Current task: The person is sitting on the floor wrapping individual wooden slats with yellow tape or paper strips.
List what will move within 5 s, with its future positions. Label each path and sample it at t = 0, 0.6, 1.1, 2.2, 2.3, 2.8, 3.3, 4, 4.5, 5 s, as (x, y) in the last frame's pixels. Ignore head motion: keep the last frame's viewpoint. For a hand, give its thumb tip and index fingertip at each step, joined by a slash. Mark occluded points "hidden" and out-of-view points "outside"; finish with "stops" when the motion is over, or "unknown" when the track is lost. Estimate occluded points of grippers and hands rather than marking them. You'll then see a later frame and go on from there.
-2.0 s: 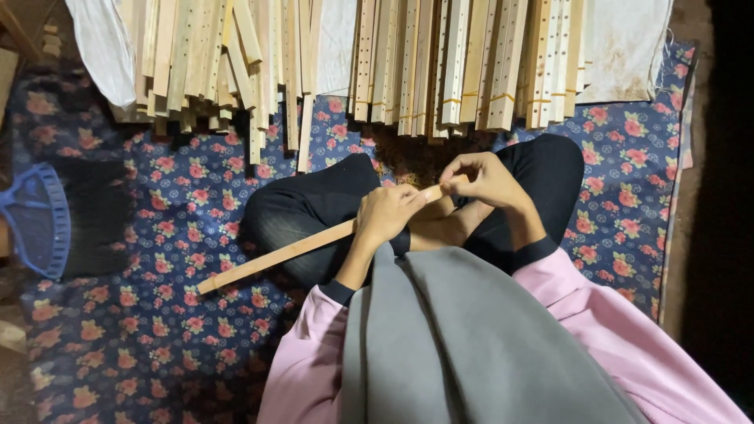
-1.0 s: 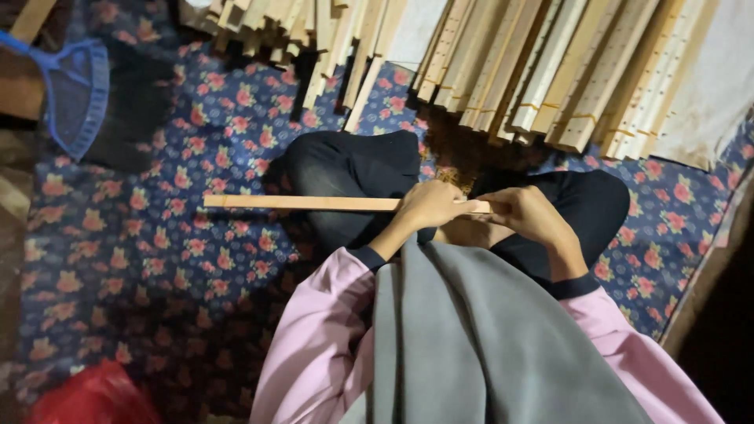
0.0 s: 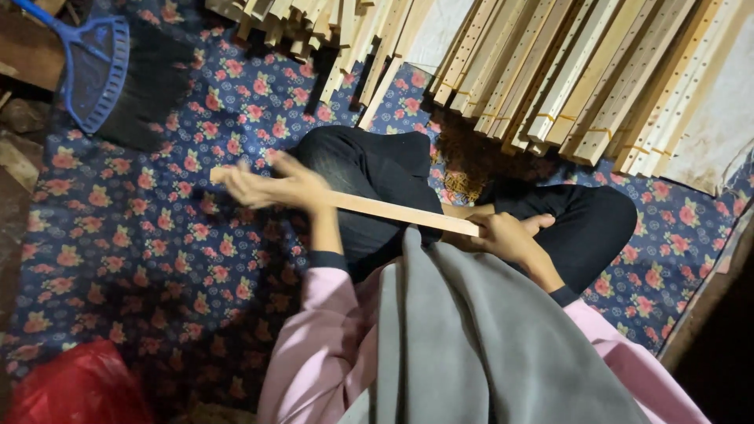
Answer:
pinkish wooden slat bundle: (348, 203) (347, 207) (369, 206) outside outside outside outside outside stops
pale wooden slat: (395, 65) (395, 65) (395, 65) (395, 65) (395, 65) (395, 65) (395, 65) (401, 19) (418, 20) (451, 3)
left hand: (271, 152)/(240, 160) (228, 166)/(232, 169) (210, 168)/(234, 165) (476, 66)/(468, 49) (486, 45)/(474, 24) (476, 49)/(470, 29) (492, 42)/(478, 14) (377, 93)/(363, 90) (388, 106)/(376, 110) (419, 101)/(417, 106)
right hand: (468, 242)/(472, 226) (469, 249)/(469, 236) (465, 249)/(466, 234) (445, 123)/(468, 106) (451, 97)/(494, 68) (443, 84)/(473, 66) (432, 91)/(458, 69) (407, 116)/(401, 108) (386, 113)/(395, 103) (419, 112)/(434, 98)

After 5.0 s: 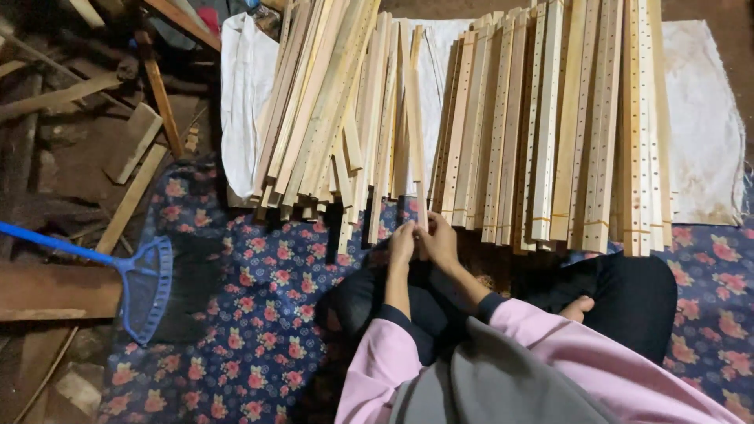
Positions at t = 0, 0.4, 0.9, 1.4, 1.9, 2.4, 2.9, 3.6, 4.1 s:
pale wooden slat: (416, 147) (424, 174) (407, 153) (403, 171) (406, 168) (416, 190) (419, 198) (411, 207) (410, 248)
light tan wooden slat: hidden (404, 97) (404, 97) (413, 100) (414, 101) (413, 171) (419, 191) (412, 205) (415, 252)
left hand: (414, 220)/(416, 224) (428, 211)/(424, 212) (414, 213)/(414, 205) (404, 222)/(411, 214) (409, 217)/(415, 212) (422, 232)/(430, 227) (426, 233)/(433, 241) (414, 265)/(412, 258) (353, 331)/(360, 315)
right hand: (416, 230)/(425, 215) (428, 222)/(430, 221) (431, 195)/(426, 199) (412, 170)/(421, 155) (420, 177)/(427, 168) (430, 249)/(434, 236) (429, 275)/(435, 259) (421, 238)/(423, 228) (465, 177)/(462, 166)

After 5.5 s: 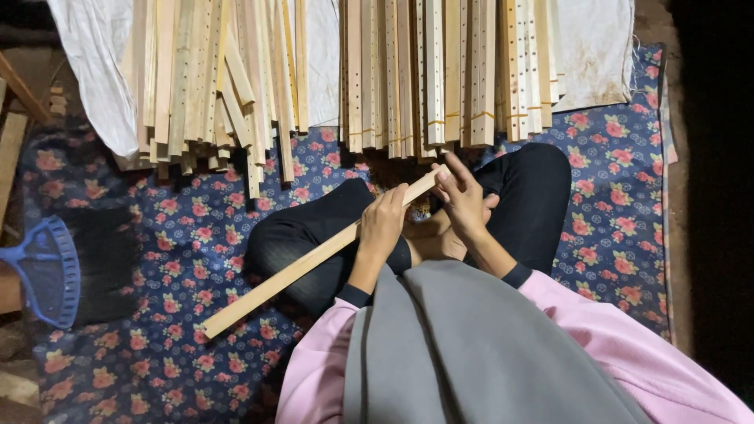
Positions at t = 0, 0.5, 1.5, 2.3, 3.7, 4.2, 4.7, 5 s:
pale wooden slat: (324, 252) (322, 252) (324, 248) (325, 251) (322, 250) (314, 236) (322, 244) (321, 248)
light tan wooden slat: (325, 254) (324, 254) (325, 250) (326, 252) (322, 251) (316, 238) (322, 246) (321, 250)
yellow rubber band: hidden hidden hidden (441, 183) (425, 196) (405, 188) (423, 181) (424, 186)
left hand: (406, 206)/(406, 185) (411, 210)/(407, 190) (438, 208)/(426, 214) (440, 210)/(427, 214) (415, 197)/(415, 205) (377, 162)/(388, 172) (396, 183)/(406, 192) (403, 189)/(409, 196)
right hand: (440, 174)/(449, 155) (440, 174)/(445, 161) (386, 173)/(380, 168) (432, 184)/(433, 178) (431, 197)/(425, 182) (455, 221)/(452, 248) (445, 167)/(438, 153) (428, 193)/(430, 164)

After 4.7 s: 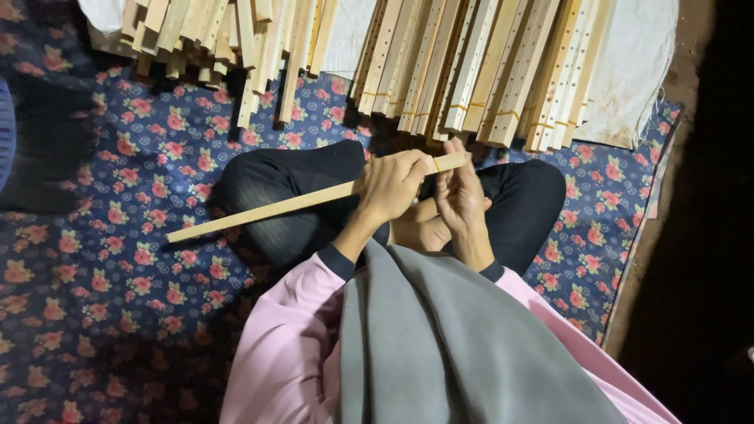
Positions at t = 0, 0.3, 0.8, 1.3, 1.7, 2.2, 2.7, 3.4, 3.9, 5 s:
pale wooden slat: (316, 198) (316, 202) (314, 205) (310, 205) (301, 204) (282, 116) (371, 28) (347, 192) (324, 204) (332, 215)
light tan wooden slat: (316, 200) (316, 204) (314, 207) (310, 207) (301, 205) (282, 119) (371, 28) (348, 194) (325, 206) (332, 216)
yellow rubber band: (436, 164) (441, 170) (444, 188) (443, 188) hidden hidden hidden (213, 271) (191, 267) (190, 238)
left hand: (424, 159)/(426, 171) (429, 167)/(427, 176) (429, 185)/(423, 171) (431, 185)/(424, 171) (437, 200)/(435, 179) (358, 139)/(294, 131) (380, 88)/(366, 69) (318, 216)/(324, 201) (413, 180)/(415, 147) (432, 194)/(414, 201)
right hand: (465, 157)/(460, 141) (443, 178)/(454, 149) (451, 202)/(447, 176) (443, 205)/(439, 182) (436, 213)/(443, 198) (401, 209)/(405, 194) (372, 171)/(363, 160) (458, 128)/(456, 115) (433, 151)/(447, 136) (407, 143)/(421, 144)

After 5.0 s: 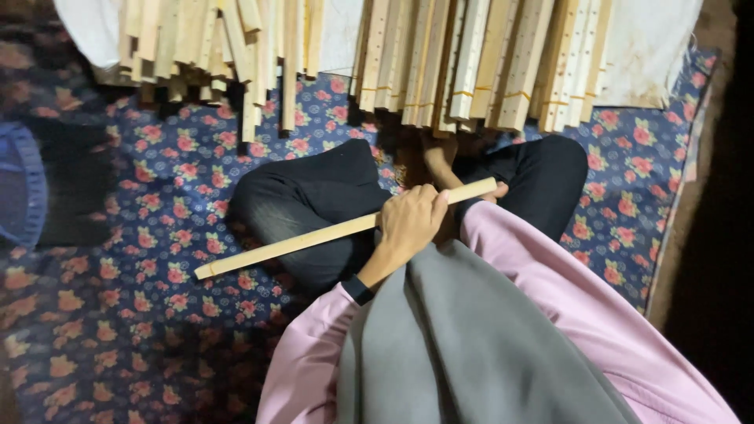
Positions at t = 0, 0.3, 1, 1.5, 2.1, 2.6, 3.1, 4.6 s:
pale wooden slat: (346, 228) (346, 227) (348, 230) (353, 224) (350, 230) (343, 236) (344, 236) outside
light tan wooden slat: (346, 230) (346, 228) (348, 231) (353, 225) (349, 231) (343, 237) (344, 239) outside
yellow rubber band: (211, 270) (213, 269) (220, 273) (232, 284) (224, 283) (216, 275) (213, 273) hidden
yellow rubber band: hidden hidden (499, 180) (468, 181) (470, 181) (469, 198) (473, 203) hidden
left hand: (448, 197)/(429, 204) (449, 195)/(431, 202) (449, 196)/(431, 203) (441, 180)/(428, 189) (442, 191)/(429, 201) (448, 203)/(434, 211) (449, 206)/(432, 214) (415, 69)/(404, 17)
right hand: (422, 131)/(437, 130) (429, 143)/(440, 135) (507, 181)/(513, 157) (478, 212)/(468, 213) (491, 189)/(489, 162) (475, 197)/(475, 176) (473, 218)/(467, 194) (401, 89)/(414, 63)

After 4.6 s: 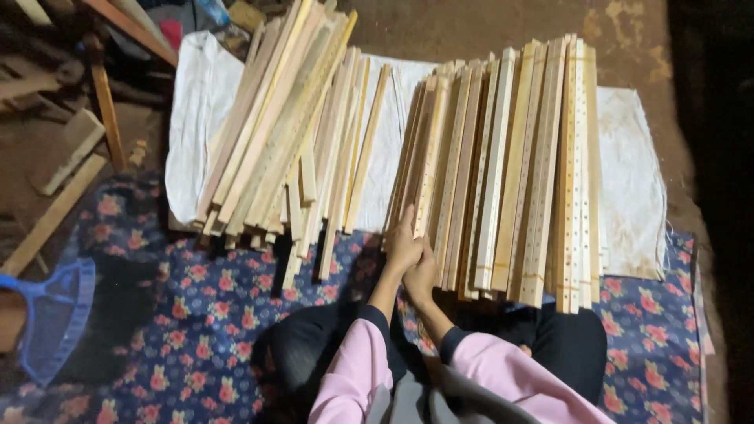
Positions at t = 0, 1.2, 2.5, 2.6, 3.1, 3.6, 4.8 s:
pale wooden slat: (431, 159) (424, 152) (408, 169) stops
light tan wooden slat: (434, 159) (426, 152) (410, 169) stops
yellowish wooden slat: (368, 147) (368, 147) (359, 179) (356, 195) (338, 217) (337, 221) (362, 246)
beige wooden slat: (338, 198) (338, 198) (338, 198) (338, 198) (330, 200) (334, 190) (361, 247)
left hand: (419, 239)/(411, 204) (411, 224)/(400, 209) (351, 240)/(356, 248) (358, 245)/(362, 245) (341, 270)/(339, 260) (339, 273)/(337, 263) (366, 278)/(372, 280)
right hand: (408, 253)/(419, 235) (400, 237)/(410, 216) (351, 261)/(354, 247) (354, 286)/(355, 268) (343, 254)/(343, 257) (343, 244)/(343, 234) (372, 329)/(374, 308)

